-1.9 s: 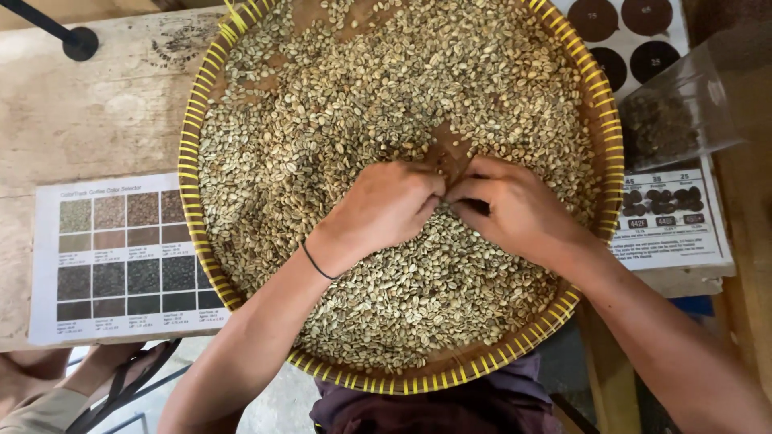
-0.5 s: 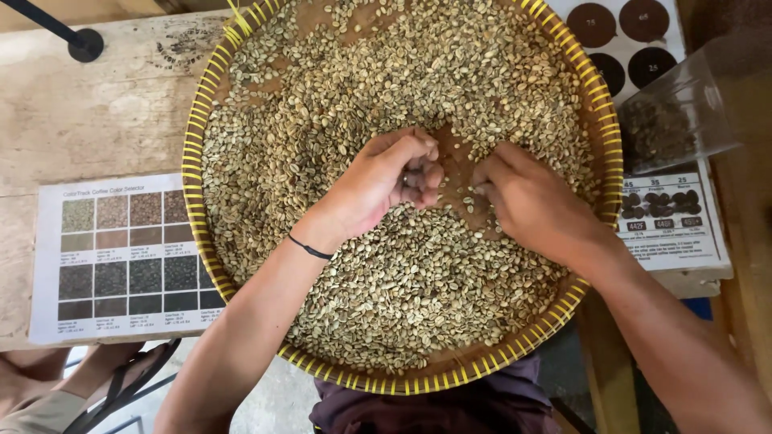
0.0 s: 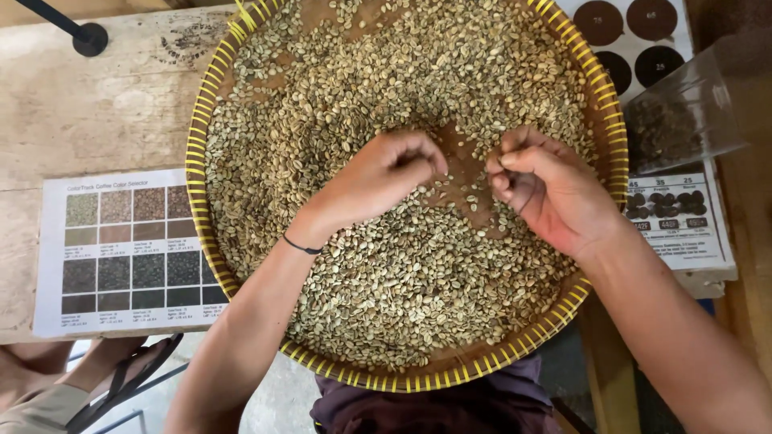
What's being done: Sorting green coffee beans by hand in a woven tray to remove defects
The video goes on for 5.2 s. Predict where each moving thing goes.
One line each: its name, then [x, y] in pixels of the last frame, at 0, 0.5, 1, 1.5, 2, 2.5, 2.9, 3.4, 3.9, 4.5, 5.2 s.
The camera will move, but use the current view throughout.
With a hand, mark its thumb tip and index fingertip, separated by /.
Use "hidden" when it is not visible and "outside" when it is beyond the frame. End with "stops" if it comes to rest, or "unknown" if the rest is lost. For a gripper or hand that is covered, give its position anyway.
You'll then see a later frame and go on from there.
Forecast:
handful of defective coffee beans: hidden hidden hidden hidden hidden hidden hidden hidden [395, 157] [398, 162] [376, 150]
handful of defective coffee beans: [508, 178] [490, 207] hidden hidden hidden hidden hidden [505, 154] [486, 155] [465, 156] hidden
left hand: [426, 171]/[441, 179] [440, 214]/[445, 209] [449, 221]/[456, 212] [443, 214]/[450, 205] [421, 171]/[428, 170] [422, 163]/[421, 166] [436, 148]/[432, 159] [422, 131]/[427, 145] [408, 132]/[415, 142] [414, 168]/[420, 170] [392, 128]/[407, 139]
right hand: [506, 158]/[502, 149] [467, 215]/[465, 212] [485, 209]/[477, 206] [494, 152]/[476, 161] [453, 154]/[444, 147] [474, 138]/[463, 134] [503, 126]/[482, 126] [481, 153]/[480, 145] [485, 150]/[478, 144] [448, 163]/[446, 158] [438, 174]/[436, 175]

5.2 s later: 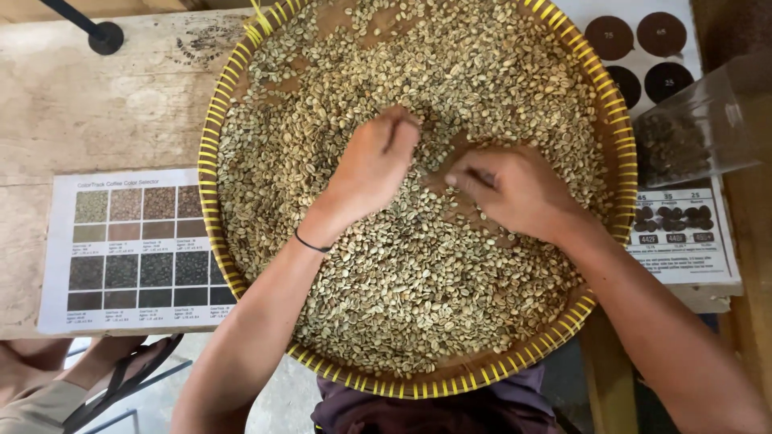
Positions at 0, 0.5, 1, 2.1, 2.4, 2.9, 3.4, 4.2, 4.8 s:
handful of defective coffee beans: [393, 156] [378, 147] [373, 149] [388, 194] [392, 205] [410, 220] [397, 199] [378, 180] [363, 164]
handful of defective coffee beans: hidden hidden hidden [450, 199] hidden hidden hidden hidden [432, 187]
left hand: [409, 135]/[423, 146] [387, 118]/[403, 120] [394, 158]/[406, 161] [407, 198]/[409, 196] [406, 220]/[410, 211] [419, 230]/[420, 225] [418, 211]/[408, 208] [377, 152]/[388, 154] [375, 174]/[380, 172]
right hand: [453, 182]/[450, 183] [431, 194]/[424, 195] [434, 192]/[421, 186] [428, 204]/[426, 194] [437, 201]/[431, 199] [459, 192]/[442, 188] [449, 191]/[434, 199] [445, 193]/[426, 200] [419, 193]/[411, 178]

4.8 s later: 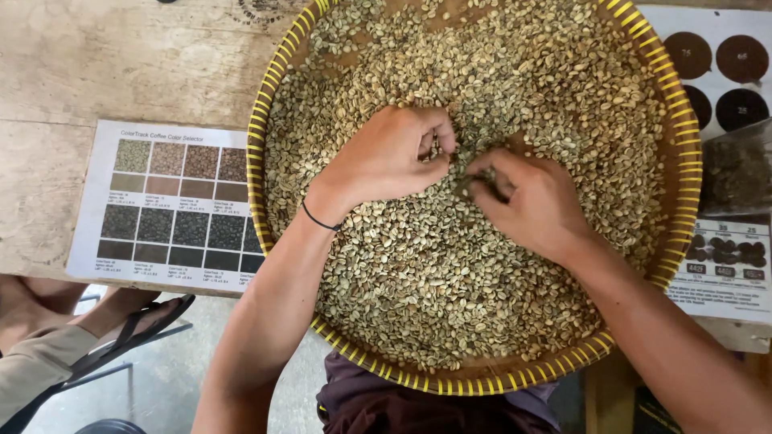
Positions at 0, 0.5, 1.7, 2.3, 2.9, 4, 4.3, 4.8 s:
handful of defective coffee beans: [431, 149] [419, 143] [438, 160] [429, 157] [441, 164] [417, 222] [418, 222] [404, 199]
handful of defective coffee beans: [492, 183] hidden hidden hidden hidden [491, 215] hidden hidden
left hand: [442, 161]/[446, 160] [433, 151]/[433, 149] [443, 178]/[450, 166] [447, 169]/[447, 167] [458, 170]/[460, 168] [428, 224]/[442, 213] [433, 225]/[443, 220] [436, 179]/[435, 207]
right hand: [477, 187]/[471, 171] [438, 257]/[432, 210] [464, 221]/[454, 213] [498, 179]/[495, 163] [464, 235]/[445, 227] [475, 218]/[464, 212] [474, 224]/[465, 225] [476, 228]/[468, 224]

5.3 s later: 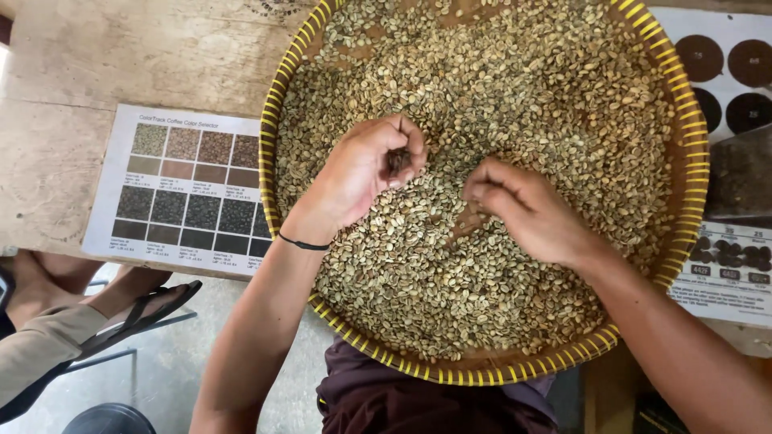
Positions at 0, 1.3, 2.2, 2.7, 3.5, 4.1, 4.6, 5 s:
handful of defective coffee beans: [397, 160] [416, 183] [412, 182] hidden hidden hidden hidden [453, 201]
left hand: [405, 137]/[425, 144] [428, 190]/[438, 176] [428, 185]/[428, 175] [452, 200]/[457, 201] [503, 207]/[502, 209] [460, 167]/[466, 165] [474, 179]/[479, 174] [473, 209]/[480, 196]
right hand: [485, 194]/[467, 203] [488, 170]/[466, 164] [460, 176]/[448, 177] [523, 111]/[525, 114] [550, 112]/[525, 105] [523, 137]/[501, 148] [504, 181]/[492, 178] [500, 200]/[489, 184]

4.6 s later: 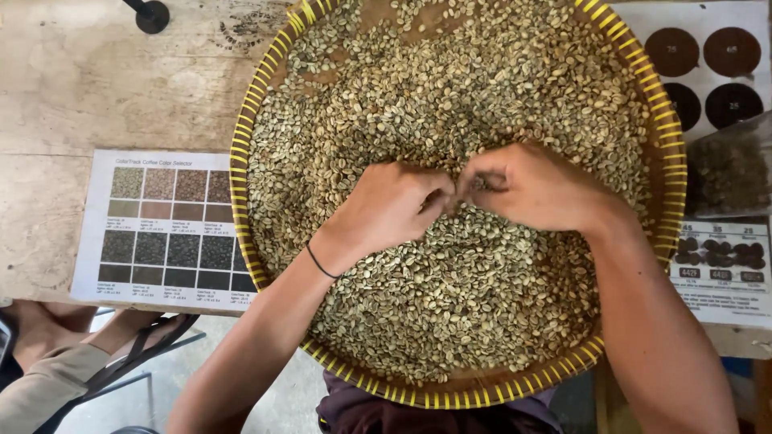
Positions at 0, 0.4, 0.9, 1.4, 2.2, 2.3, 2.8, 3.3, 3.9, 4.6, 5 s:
handful of defective coffee beans: hidden [427, 223] [417, 215] hidden hidden hidden hidden hidden hidden hidden [399, 189]
handful of defective coffee beans: [487, 182] [484, 193] [465, 217] [479, 199] hidden hidden hidden hidden hidden hidden [481, 187]
left hand: [445, 201]/[451, 193] [447, 230]/[454, 216] [430, 221]/[431, 214] [420, 201]/[425, 193] [433, 206]/[435, 204] [415, 181]/[433, 188] [430, 189]/[445, 194] [451, 226]/[453, 231] [449, 227]/[451, 224] [415, 169]/[430, 176] [414, 162]/[430, 171]
right hand: [474, 202]/[463, 198] [474, 219]/[463, 203] [462, 227]/[462, 222] [473, 213]/[465, 205] [484, 185]/[469, 185] [477, 192]/[463, 195] [472, 218]/[460, 206] [485, 184]/[475, 197] [470, 198]/[490, 214] [491, 181]/[470, 177] [470, 204]/[461, 200]

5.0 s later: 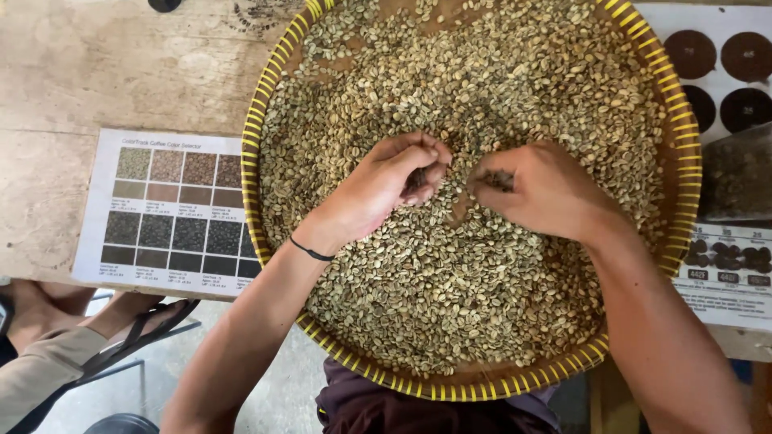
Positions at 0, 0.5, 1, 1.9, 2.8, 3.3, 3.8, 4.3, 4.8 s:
handful of defective coffee beans: [416, 178] [417, 186] [410, 202] hidden [370, 199] [363, 221] [357, 205] hidden hidden
left hand: [433, 152]/[448, 161] [434, 191]/[438, 189] [423, 214]/[432, 204] [430, 157]/[440, 169] [387, 198]/[393, 196] [379, 222]/[383, 216] [369, 201]/[378, 197] [397, 204]/[408, 203] [398, 197]/[401, 197]
right hand: [485, 197]/[476, 194] [481, 208]/[470, 195] [475, 212]/[463, 205] [496, 176]/[474, 179] [472, 170]/[445, 174] [416, 198]/[398, 189] [426, 202]/[415, 199] [474, 169]/[449, 179] [478, 166]/[453, 173]

